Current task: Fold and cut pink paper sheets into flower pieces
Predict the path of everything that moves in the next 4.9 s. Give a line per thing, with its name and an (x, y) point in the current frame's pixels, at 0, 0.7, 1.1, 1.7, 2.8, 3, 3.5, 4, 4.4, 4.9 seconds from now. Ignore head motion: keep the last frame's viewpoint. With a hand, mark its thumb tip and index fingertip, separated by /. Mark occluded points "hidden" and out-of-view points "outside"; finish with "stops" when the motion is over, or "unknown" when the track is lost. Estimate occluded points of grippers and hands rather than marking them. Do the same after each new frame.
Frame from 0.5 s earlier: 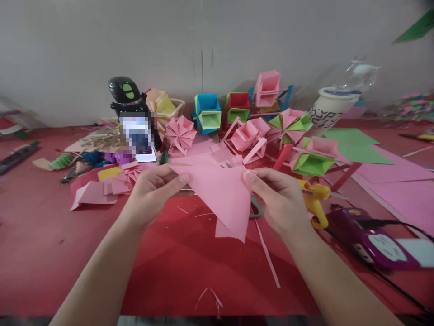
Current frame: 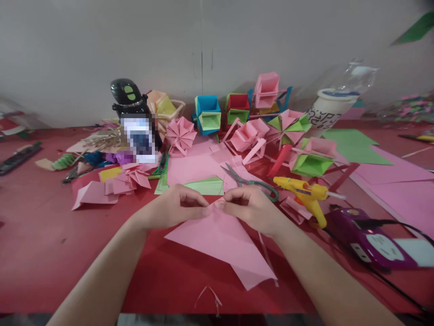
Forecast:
folded pink paper sheet: (218, 237) (214, 236) (211, 236) (207, 220) (205, 224) (205, 223) (211, 233) (199, 217) (196, 203) (197, 221)
left hand: (211, 211)/(210, 213) (215, 205)/(210, 212) (214, 203)/(210, 209) unknown
right hand: (214, 208)/(227, 215) (213, 207)/(219, 214) (213, 211)/(226, 222) (213, 199)/(224, 212) (213, 203)/(221, 212) (212, 202)/(221, 212) (211, 207)/(224, 217) (214, 203)/(227, 212) (224, 190)/(236, 203) (222, 194)/(230, 204)

